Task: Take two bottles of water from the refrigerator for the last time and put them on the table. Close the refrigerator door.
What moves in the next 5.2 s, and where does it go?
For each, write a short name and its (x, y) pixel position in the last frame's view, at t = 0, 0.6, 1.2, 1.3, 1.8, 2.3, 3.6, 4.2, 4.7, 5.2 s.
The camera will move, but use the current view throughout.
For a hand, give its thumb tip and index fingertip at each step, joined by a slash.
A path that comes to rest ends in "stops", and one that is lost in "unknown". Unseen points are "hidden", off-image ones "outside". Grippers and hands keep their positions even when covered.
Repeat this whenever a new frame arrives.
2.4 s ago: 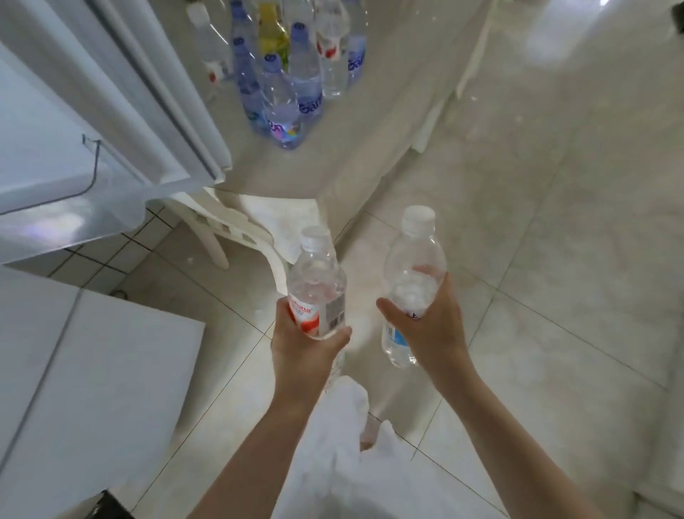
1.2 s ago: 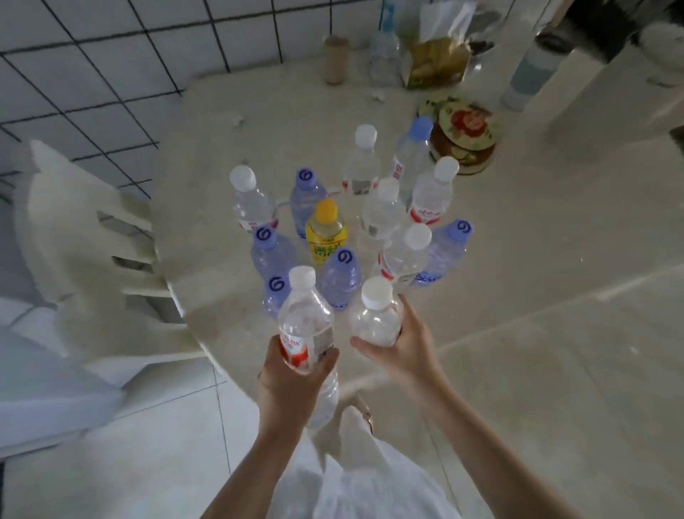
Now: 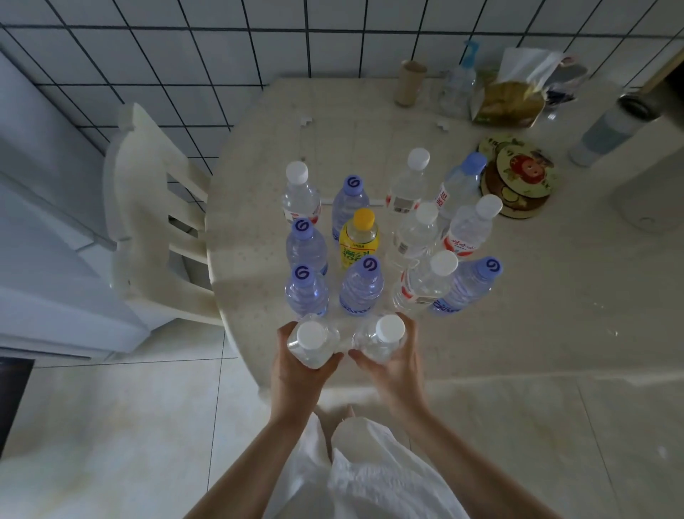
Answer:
clear water bottle with blue and white label: (379, 338) (374, 352) (374, 352) (374, 352) (374, 352) (374, 352) hidden hidden hidden hidden
left hand: (345, 358)/(304, 328) (320, 375)/(297, 334) (202, 444)/(209, 412) (159, 456)/(176, 435) outside outside unknown
right hand: (346, 355)/(387, 317) (372, 382)/(392, 347) (265, 427)/(278, 392) (192, 440)/(208, 398) unknown

